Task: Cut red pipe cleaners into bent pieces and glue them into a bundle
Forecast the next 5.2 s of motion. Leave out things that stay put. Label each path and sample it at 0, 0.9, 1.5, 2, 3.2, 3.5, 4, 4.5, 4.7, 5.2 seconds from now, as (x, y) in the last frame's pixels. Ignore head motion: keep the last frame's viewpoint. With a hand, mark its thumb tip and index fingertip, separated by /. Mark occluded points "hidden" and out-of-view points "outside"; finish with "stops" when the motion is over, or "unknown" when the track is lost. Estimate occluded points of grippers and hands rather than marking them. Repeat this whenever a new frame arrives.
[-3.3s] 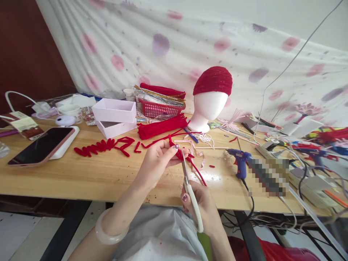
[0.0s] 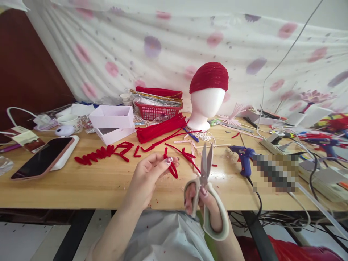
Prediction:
white-handled scissors: (204, 185) (188, 198) (186, 200) (187, 201) (208, 188) (220, 184) (218, 185) (218, 182) (216, 183) (211, 186)
red pipe cleaner loop: (172, 167) (167, 169) (162, 162) (168, 166) (170, 167) (183, 177) (183, 171) (187, 171) (185, 176) (179, 176)
left hand: (175, 158)/(169, 164) (170, 156)/(164, 164) (164, 150)/(160, 156) (172, 154)/(164, 163) (169, 154)/(167, 160) (183, 166)/(181, 168) (192, 180)/(195, 180) (155, 155)/(162, 162) (172, 166)/(186, 159) (170, 164)/(181, 161)
right hand: (194, 186)/(190, 198) (174, 210)/(196, 215) (173, 218)/(194, 217) (173, 214)/(196, 217) (191, 201)/(194, 200) (185, 189)/(195, 186) (188, 183)/(198, 187) (193, 181)/(199, 184) (192, 184)/(197, 186) (182, 189)/(193, 191)

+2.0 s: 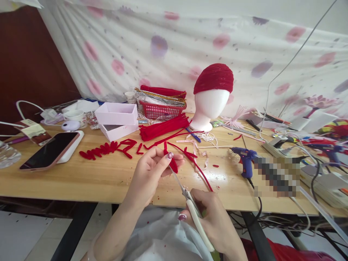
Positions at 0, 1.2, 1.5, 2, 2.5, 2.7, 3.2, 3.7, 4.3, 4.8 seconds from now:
white-handled scissors: (188, 199) (210, 186) (223, 183) (220, 184) (220, 181) (219, 182) (213, 184) (212, 182) (228, 179) (231, 179)
red pipe cleaner loop: (172, 163) (174, 164) (186, 174) (186, 169) (189, 169) (188, 173) (182, 174) (172, 158) (186, 171) (160, 158)
left hand: (177, 152)/(168, 160) (174, 151)/(171, 158) (188, 163)/(184, 165) (195, 178)/(197, 178) (160, 152)/(166, 159) (176, 163)/(189, 157) (174, 162)/(184, 159) (158, 155)/(167, 150) (170, 167)/(183, 165) (150, 159)/(159, 153)
right hand: (175, 211)/(197, 215) (193, 197)/(196, 198) (188, 186)/(198, 184) (190, 181)/(200, 185) (196, 179)/(201, 183) (195, 182)/(199, 185) (185, 186)/(195, 188) (187, 184)/(195, 186) (201, 176)/(206, 181) (203, 176)/(210, 181)

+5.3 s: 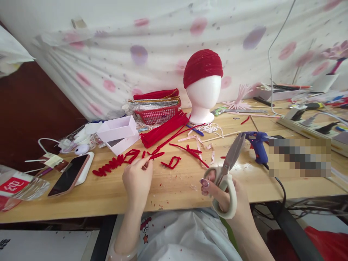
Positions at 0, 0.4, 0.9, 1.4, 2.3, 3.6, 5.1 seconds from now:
white-handled scissors: (225, 173) (219, 172) (213, 173) (210, 171) (232, 165) (228, 162) (228, 162)
red pipe cleaner loop: (156, 156) (137, 161) (143, 153) (156, 154) (159, 162) (143, 166) (163, 175)
bent red pipe cleaner piece: (154, 152) (154, 152) (154, 152) (154, 152) (168, 169) (170, 168) (181, 173)
left hand: (150, 159)/(152, 156) (138, 160)/(141, 158) (149, 158)/(152, 156) (148, 160)/(149, 162) (159, 172)/(163, 173) (146, 181)/(150, 185) (164, 184)/(158, 172)
right hand: (198, 178)/(207, 182) (194, 178)/(206, 180) (193, 175)/(201, 181) (189, 176)/(197, 180) (230, 173)/(238, 183) (174, 180)/(188, 136) (180, 180)/(186, 189)

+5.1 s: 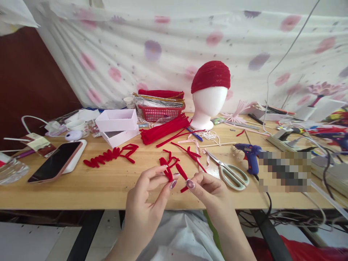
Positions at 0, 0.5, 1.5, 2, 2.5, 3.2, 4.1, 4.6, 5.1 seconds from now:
red pipe cleaner loop: (168, 173) (179, 172) (187, 185) (185, 187) (183, 186) (179, 187) (180, 189) (180, 188) (177, 185)
bent red pipe cleaner piece: (182, 174) (185, 171) (192, 189) (191, 188) (188, 187) (184, 186) (187, 189) (189, 189) (187, 184)
left hand: (168, 182)/(164, 170) (173, 186)/(174, 168) (182, 197)/(182, 177) (185, 200)/(183, 176) (183, 197)/(177, 159) (182, 200)/(172, 159) (182, 202)/(175, 159) (183, 201)/(174, 160) (180, 196)/(167, 157)
right hand: (185, 180)/(188, 190) (180, 185)/(183, 188) (192, 170)/(190, 179) (195, 173)/(186, 175) (190, 175)/(188, 186) (196, 173)/(183, 183) (186, 175)/(191, 186) (186, 181)/(192, 194) (191, 179)/(184, 191)

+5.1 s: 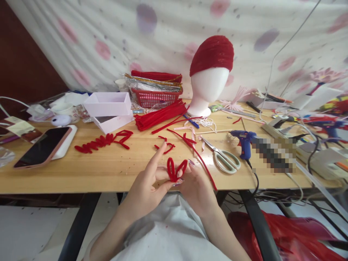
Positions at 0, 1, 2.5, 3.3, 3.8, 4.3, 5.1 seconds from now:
red pipe cleaner loop: (171, 169) (176, 174) (168, 173) (133, 147) (133, 147) (127, 141) (165, 165)
bent red pipe cleaner piece: (182, 168) (184, 174) (176, 171) (132, 144) stops
left hand: (174, 179)/(162, 142) (178, 187)/(173, 147) (174, 186)/(164, 145) (139, 157)/(148, 154) (134, 153)/(139, 153) (124, 149)/(124, 137) (155, 167)/(164, 164)
right hand: (185, 163)/(178, 174) (203, 159)/(188, 173) (181, 171)/(177, 182) (206, 176)/(207, 186) unknown

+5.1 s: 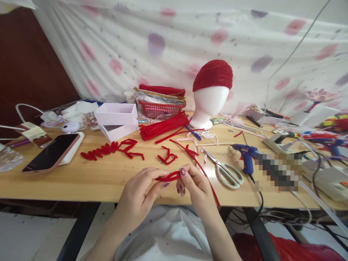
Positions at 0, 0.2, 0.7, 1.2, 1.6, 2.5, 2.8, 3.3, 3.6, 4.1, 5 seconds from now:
white-handled scissors: (222, 169) (222, 169) (222, 169) (222, 169) (222, 169) (222, 169) (222, 169) (222, 169) (222, 169) (222, 169) (215, 173)
red pipe cleaner loop: (171, 177) (173, 177) (174, 182) (178, 188) (178, 182) (173, 178) (170, 175) (173, 178) (178, 173) (156, 166) (157, 168)
left hand: (159, 178)/(168, 176) (163, 179)/(170, 183) (163, 179)/(168, 187) (167, 184)/(163, 205) (168, 176)/(164, 192) (164, 170)/(164, 175) (161, 167)/(160, 172) (160, 169)/(164, 175) (167, 170)/(164, 169) (155, 162)/(152, 164) (157, 163)/(153, 165)
right hand: (182, 168)/(180, 180) (185, 171)/(182, 182) (186, 175)/(184, 188) (189, 182)/(185, 192) (190, 180)/(185, 189) (179, 181)/(176, 173) (183, 180)/(180, 178) (198, 178)/(189, 182) (186, 174)/(179, 191) (229, 166)/(229, 177) (221, 185)/(209, 172)

